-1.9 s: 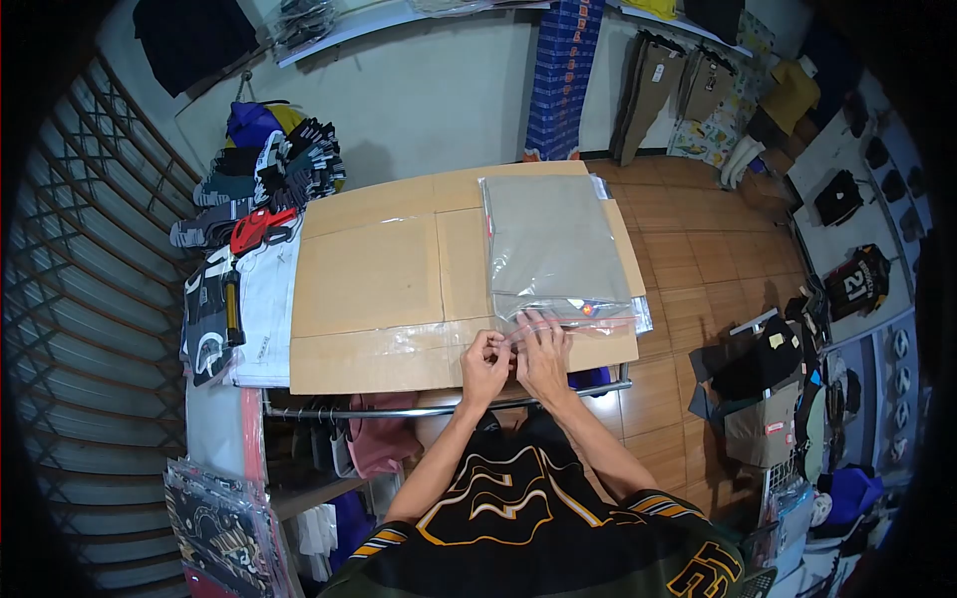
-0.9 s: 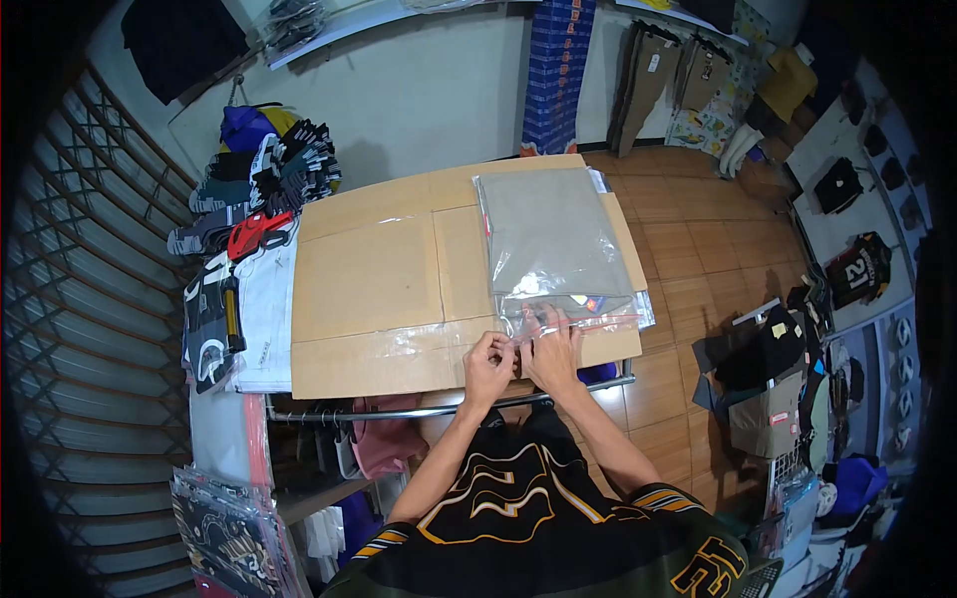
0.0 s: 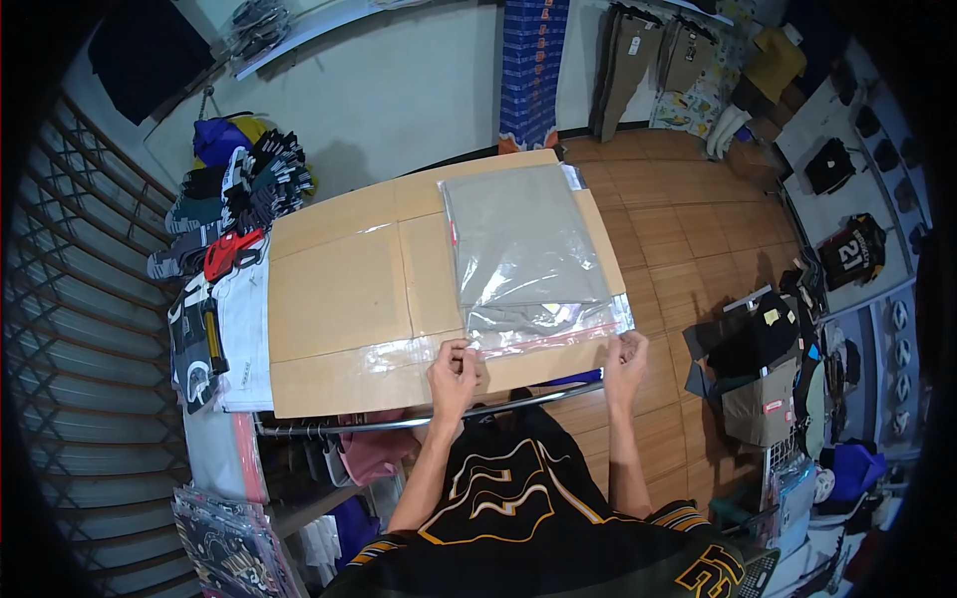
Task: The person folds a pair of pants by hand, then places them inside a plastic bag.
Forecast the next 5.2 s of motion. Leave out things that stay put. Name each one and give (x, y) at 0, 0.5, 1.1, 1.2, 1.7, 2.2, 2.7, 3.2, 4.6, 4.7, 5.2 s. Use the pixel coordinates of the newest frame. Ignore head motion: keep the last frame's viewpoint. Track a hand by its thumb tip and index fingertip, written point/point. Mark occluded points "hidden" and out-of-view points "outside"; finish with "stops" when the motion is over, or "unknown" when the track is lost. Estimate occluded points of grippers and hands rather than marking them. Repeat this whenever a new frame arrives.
left hand: (472, 351)/(470, 347) (461, 354)/(454, 343) (460, 354)/(449, 346) (460, 355)/(449, 347) (458, 354)/(446, 353) (463, 354)/(450, 352) (471, 353)/(455, 350) (478, 353)/(465, 343) (494, 347)/(482, 340) (497, 346)/(485, 339) (503, 346)/(491, 339)
right hand: (617, 337)/(622, 333) (610, 328)/(609, 335) (611, 329)/(609, 337) (612, 329)/(609, 337) (612, 330)/(608, 337) (605, 329)/(604, 339) (598, 329)/(596, 336) (595, 330)/(591, 337) (583, 327)/(576, 339) stops

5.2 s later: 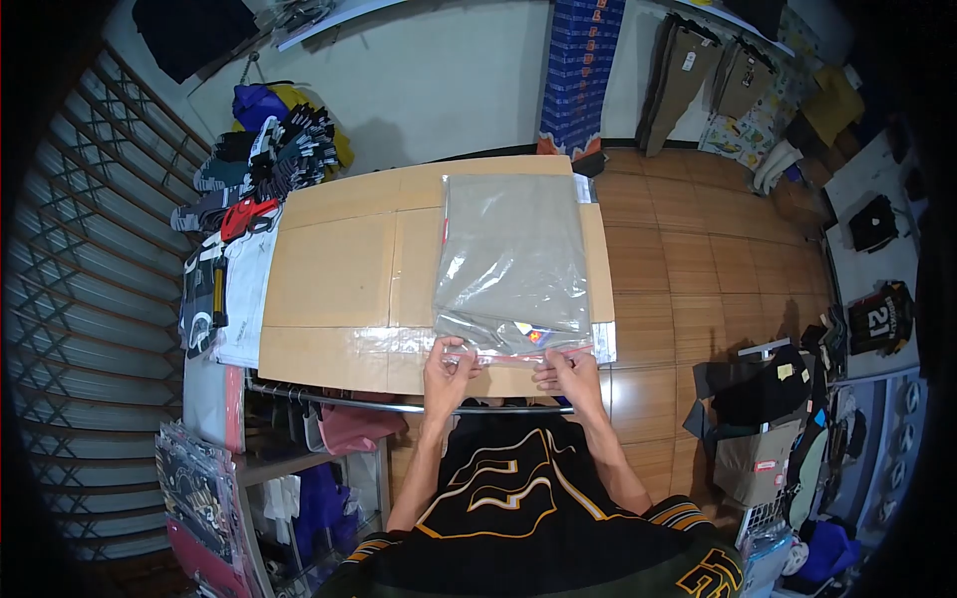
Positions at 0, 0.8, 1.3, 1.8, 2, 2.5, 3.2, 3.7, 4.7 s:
clear zip bag with folded khaki pants: (511, 266) (513, 266) (513, 266) (512, 264) (514, 264) (512, 266) (552, 315) (664, 369) (707, 254)
left hand: (471, 352)/(461, 343) (479, 355)/(469, 343) (485, 354)/(473, 343) (490, 354)/(478, 344) (493, 354)/(481, 344) (420, 340)/(400, 325) (479, 319)/(478, 315) (631, 353)/(632, 335) (696, 218)/(689, 215)
right hand: (550, 349)/(543, 360) (536, 351)/(530, 361) (530, 353)/(526, 360) (527, 354)/(521, 360) (527, 354)/(521, 359) (587, 332)/(588, 336) (612, 381)/(623, 376) (702, 417)/(700, 389) (744, 260)/(743, 268)

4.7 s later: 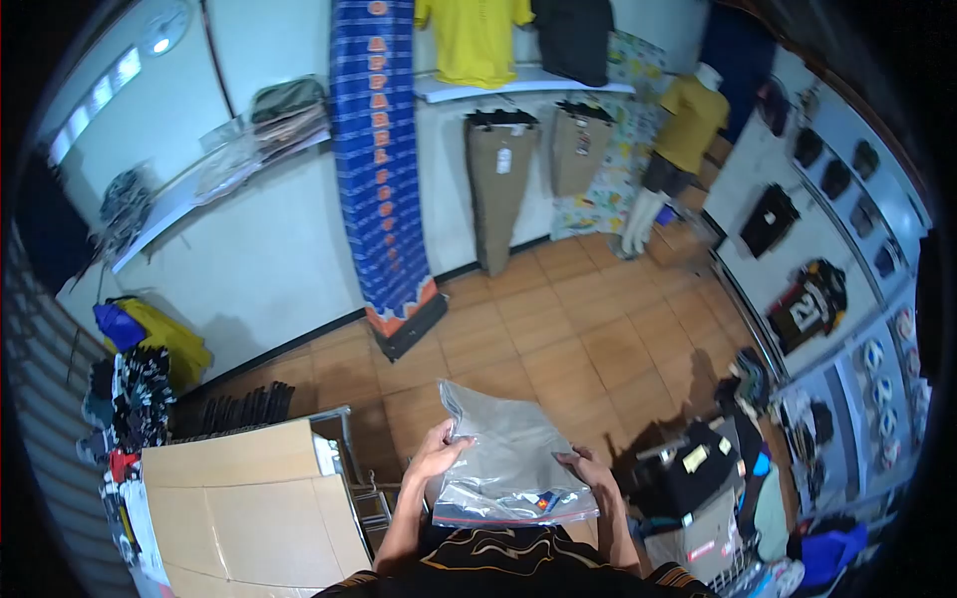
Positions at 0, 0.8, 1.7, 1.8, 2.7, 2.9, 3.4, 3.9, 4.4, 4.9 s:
clear zip bag with folded khaki pants: (505, 460) (371, 295) (233, 175) (218, 166) (223, 162) (224, 165) (221, 167) (221, 167) (221, 167) hidden
left hand: (469, 440)/(465, 434) (332, 303)/(330, 303) (208, 211)/(206, 209) (193, 201)/(191, 198) (201, 175)/(200, 178) (201, 179)/(192, 181) (215, 270)/(213, 269) (371, 341)/(371, 349) (450, 417)/(455, 414) (562, 450)/(561, 444)
right hand: (555, 455)/(568, 447) (399, 266)/(394, 260) (267, 178)/(259, 164) (249, 170)/(242, 155) (229, 178)/(238, 165) (248, 209)/(247, 206) (320, 243)/(321, 245) (440, 278)/(440, 284) (417, 306)/(421, 308) (422, 417)/(425, 419)

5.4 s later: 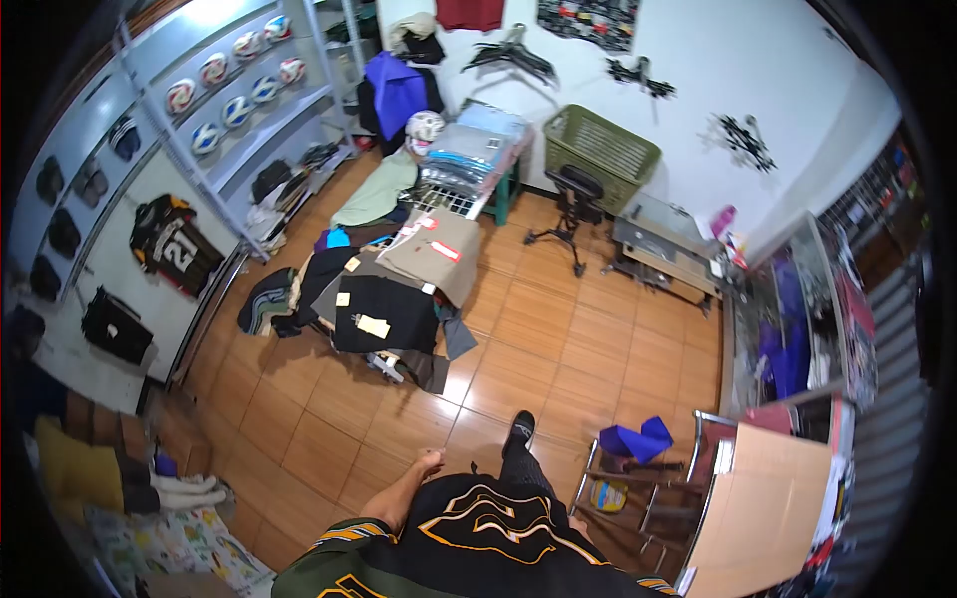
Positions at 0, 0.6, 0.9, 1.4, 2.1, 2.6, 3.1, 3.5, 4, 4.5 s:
khaki shorts with red tags: (435, 253) (435, 253) (435, 253) (435, 253) (432, 238) (451, 222) (497, 216) (540, 261) (647, 358) (772, 398)
left hand: (445, 448)/(446, 453) (465, 419)/(472, 421) (463, 395)/(470, 398) (423, 275)/(422, 283) (405, 254)/(406, 253) (457, 243)/(454, 249) (508, 220)/(503, 222) (571, 266)/(561, 264) (708, 374)/(710, 380) (785, 378)/(789, 383)
right hand: (560, 513)/(557, 521) (584, 365)/(581, 367) (566, 340)/(563, 344) (567, 307)/(567, 313) (539, 255)/(540, 261) (521, 244)/(519, 249) (512, 228)/(508, 231) (511, 250)/(498, 261) (551, 327)/(542, 328) (688, 486)/(692, 499)

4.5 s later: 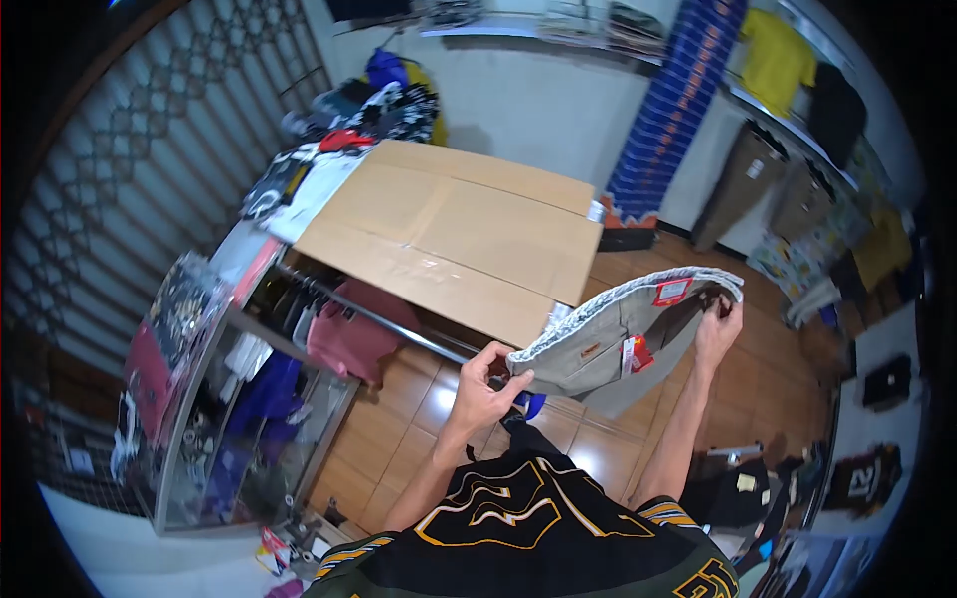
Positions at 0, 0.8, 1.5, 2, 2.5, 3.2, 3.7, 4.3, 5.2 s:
khaki shorts with red tags: (621, 347) (510, 271) (513, 271) (481, 251) (428, 235) (417, 232) (417, 229) (425, 236) (416, 218)
left hand: (531, 373)/(521, 363) (431, 311)/(429, 298) (468, 256)/(460, 258) (421, 223)/(419, 227) (354, 211)/(351, 212) (349, 205)/(346, 205) (348, 204)/(345, 203) (349, 205)/(346, 202) (340, 211)/(341, 208)
right hand: (714, 297)/(720, 283) (518, 213)/(527, 200) (522, 214)/(536, 200) (551, 265)/(571, 254) (492, 246)/(519, 240) (482, 236)/(508, 229) (484, 235)/(510, 228) (567, 282)/(592, 295) (481, 229)/(478, 219)

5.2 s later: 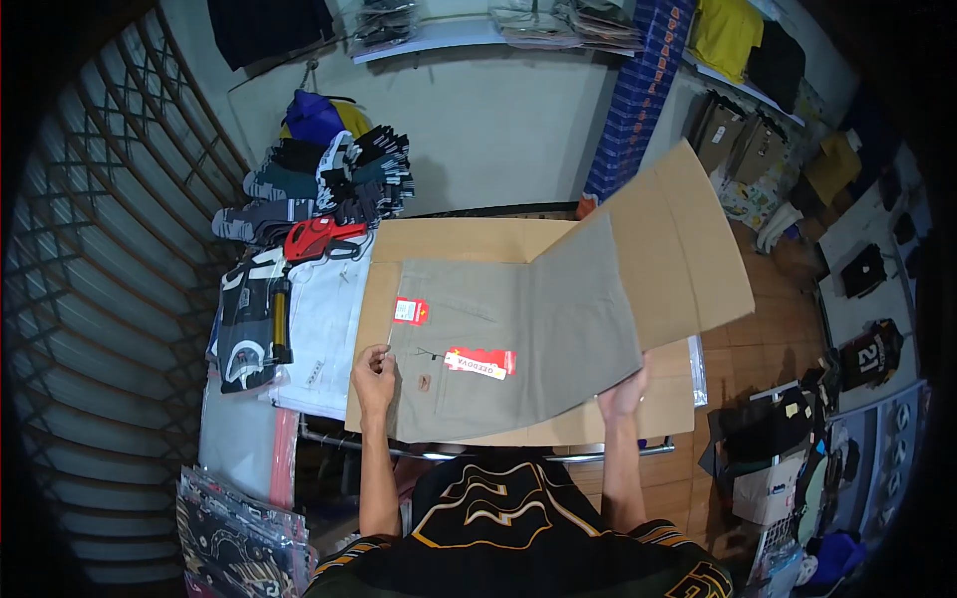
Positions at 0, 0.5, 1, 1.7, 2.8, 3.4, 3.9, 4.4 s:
khaki shorts with red tags: (520, 341) (443, 402) (444, 395) (451, 347) (450, 328) (473, 317) stops
left hand: (387, 355)/(384, 349) (367, 358)/(378, 356) (392, 363)/(383, 356) (443, 374)/(424, 355) (491, 316)/(444, 290) (527, 318)/(487, 278) (507, 328)/(483, 302) (306, 425)/(294, 422)
right hand: (649, 349)/(620, 329) (495, 389)/(499, 365) (511, 377)/(523, 377) (520, 341)/(520, 335) (521, 367)/(521, 340) (635, 377)/(639, 359) (578, 373)/(582, 347) (513, 328)/(522, 289)

